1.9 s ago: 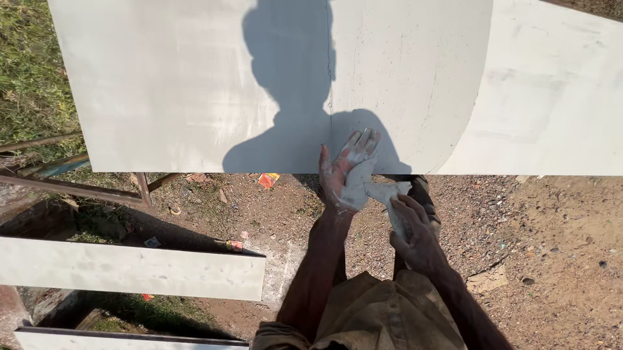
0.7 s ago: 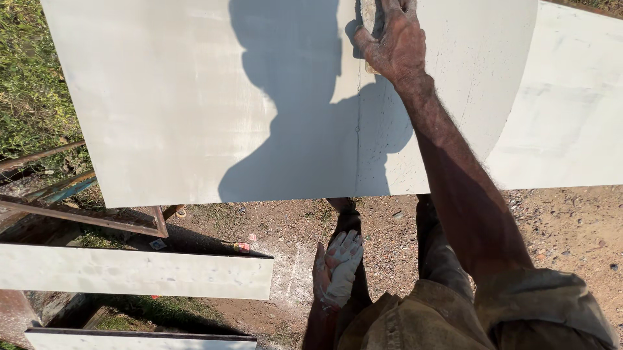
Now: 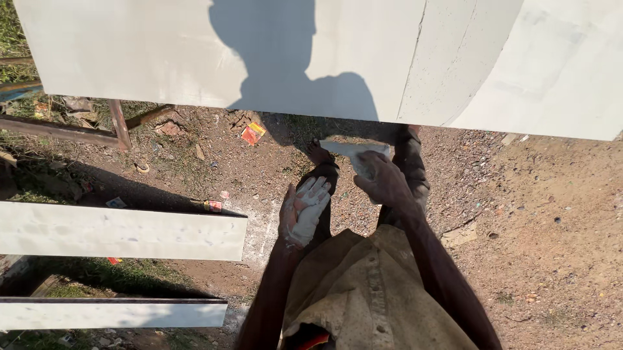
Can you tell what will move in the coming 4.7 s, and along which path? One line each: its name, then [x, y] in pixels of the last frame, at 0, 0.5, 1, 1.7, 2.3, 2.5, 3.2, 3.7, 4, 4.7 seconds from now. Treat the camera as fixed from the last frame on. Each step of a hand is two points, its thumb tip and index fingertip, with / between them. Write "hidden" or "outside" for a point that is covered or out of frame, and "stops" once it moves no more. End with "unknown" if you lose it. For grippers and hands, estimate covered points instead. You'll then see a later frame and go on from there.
wide T-shaped putty knife: [359, 157] [497, 161] [530, 129] [556, 41] outside outside [452, 134] [458, 157] [453, 143] outside
left hand: [290, 185]/[314, 177] [395, 107]/[444, 100] [435, 57]/[488, 48] [432, 112]/[444, 112] [422, 164]/[428, 166] [425, 160]/[429, 161] [379, 172]/[384, 171] [420, 117]/[449, 122] [402, 90]/[432, 79] [357, 164]/[377, 158]
right hand: [353, 178]/[360, 151] [492, 195]/[476, 152] [535, 149]/[530, 111] [563, 80]/[549, 48] [518, 3]/outside [517, 4]/outside [437, 156]/[456, 137] [449, 190]/[462, 156] [456, 180]/[459, 145] outside

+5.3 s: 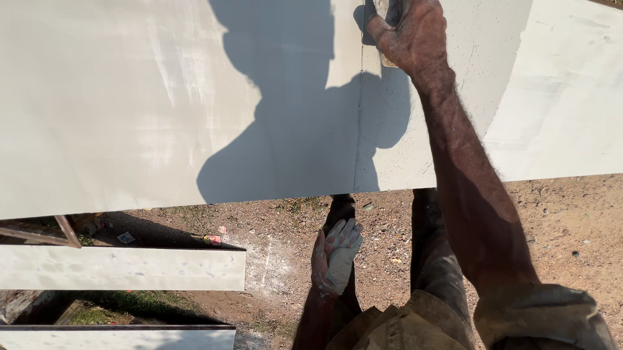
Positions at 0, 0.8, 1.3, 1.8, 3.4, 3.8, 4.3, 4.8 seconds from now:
wide T-shaped putty knife: [387, 12] [426, 228] [442, 215] [543, 148] outside [397, 136] [511, 188] [546, 60]
left hand: [319, 234]/[344, 222] [345, 201]/[358, 184] [382, 152]/[429, 122] [397, 132]/[461, 107] [272, 207]/[298, 170] [260, 156]/[301, 115] [466, 109]/[494, 117] [433, 188]/[442, 173]
right hand: [375, 31]/outside [440, 266]/[421, 231] [452, 269]/[458, 223] [583, 182]/[513, 154] outside [446, 154]/[400, 151] [527, 231]/[519, 187] [537, 101]/[550, 65]

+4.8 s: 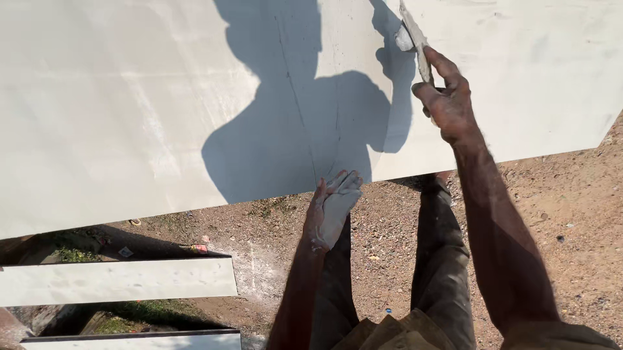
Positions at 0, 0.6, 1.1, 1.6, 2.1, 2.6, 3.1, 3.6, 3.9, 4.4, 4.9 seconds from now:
wide T-shaped putty knife: [420, 47] [404, 27] [407, 87] [371, 192] [412, 187] [453, 92] [436, 32] [434, 53] [428, 135] [391, 204] [379, 209]
left hand: [319, 187]/[344, 170] [325, 217]/[352, 213] [323, 215]/[349, 210] [297, 208]/[324, 198] [356, 162]/[392, 153] [365, 175]/[384, 173] [359, 222]/[377, 221] [363, 221]/[379, 220] [350, 230]/[366, 225] [339, 204]/[350, 202] [311, 168]/[347, 149]
right hand: [418, 89]/[428, 51] [396, 53]/[413, 6] [395, 126]/[414, 88] [351, 208]/[376, 189] [420, 218]/[408, 187] [454, 132]/[445, 101] [427, 59]/[447, 15] [421, 92]/[444, 53] [415, 164]/[436, 136] [382, 233]/[398, 203] [386, 248]/[383, 212]

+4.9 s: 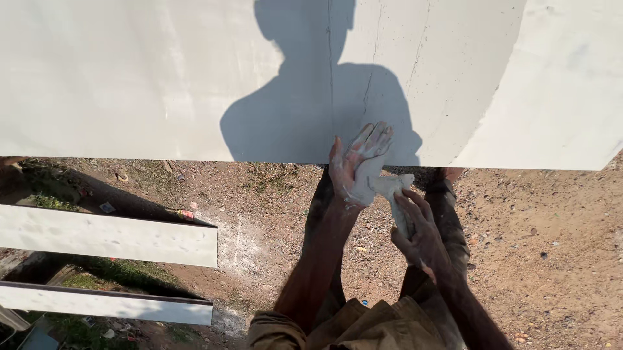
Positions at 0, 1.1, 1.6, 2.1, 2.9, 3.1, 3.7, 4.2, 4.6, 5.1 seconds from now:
wide T-shaped putty knife: [393, 192] outside [363, 52] [383, 201] [489, 184] [504, 177] [541, 48] [526, 40] [514, 52] [453, 169]
left hand: [333, 137]/[371, 126] [292, 196]/[321, 189] [288, 200]/[319, 193] [309, 186]/[323, 174] [405, 121]/[464, 107] [459, 114]/[507, 120] [403, 166]/[423, 168] [397, 206]/[415, 208] [400, 201]/[416, 203] [372, 207]/[382, 206]
right hand: [393, 232]/[398, 195] [348, 4]/outside [357, 93]/[373, 58] [386, 232]/[388, 199] [492, 222]/[498, 177] [518, 216]/[496, 179] [531, 91]/[549, 49] [511, 51]/[525, 37] [499, 89]/[525, 52] [437, 189]/[460, 169]

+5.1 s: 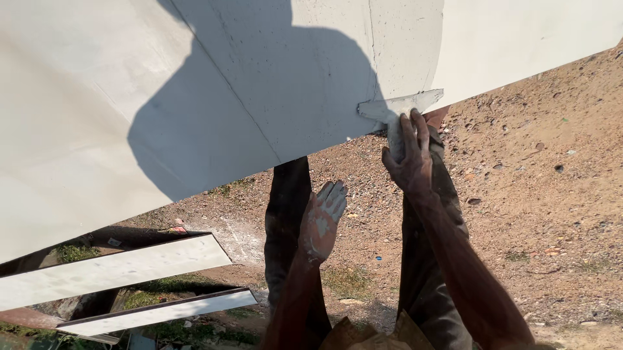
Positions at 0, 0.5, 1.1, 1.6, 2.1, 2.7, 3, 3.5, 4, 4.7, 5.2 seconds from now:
wide T-shaped putty knife: [397, 117] [380, 173] [344, 89] outside outside [320, 177] [382, 183] [457, 211] [516, 159] outside outside
left hand: [311, 197]/[331, 185] [343, 126]/[381, 123] [217, 139]/[267, 104] [248, 205]/[285, 183] [248, 206]/[284, 184] [244, 234]/[282, 213] [267, 170]/[302, 147] [356, 128]/[427, 72] [348, 101]/[479, 56] [342, 145]/[374, 120] [378, 186]/[405, 171]
right hand: [385, 148]/[404, 115] [387, 209]/[390, 167] [339, 131]/[350, 78] outside outside [327, 206]/[325, 166] [406, 233]/[392, 179] [477, 269]/[483, 210] [542, 236]/[503, 152] [524, 19]/outside outside

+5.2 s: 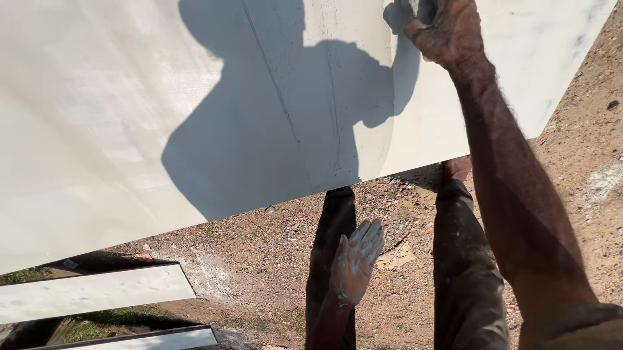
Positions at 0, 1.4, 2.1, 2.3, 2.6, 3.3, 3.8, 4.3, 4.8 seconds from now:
wide T-shaped putty knife: [422, 10] [395, 206] [384, 143] [323, 13] [293, 6] [304, 44] [354, 212] [450, 233] [516, 220]
left hand: [341, 236]/[368, 223] [345, 200]/[357, 188] [270, 181]/[310, 153] [280, 212]/[313, 194] [291, 236]/[319, 219] [292, 237]/[322, 222] [286, 243]/[309, 225] [365, 182]/[419, 169] [420, 179]/[465, 138]
right hand: [410, 24]/[418, 16] [393, 236]/[403, 206] [378, 173]/[387, 135] [326, 71]/[339, 10] [281, 31]/outside [308, 92]/[313, 40] [358, 241]/[361, 211] [460, 295]/[448, 244] [524, 259]/[509, 202]

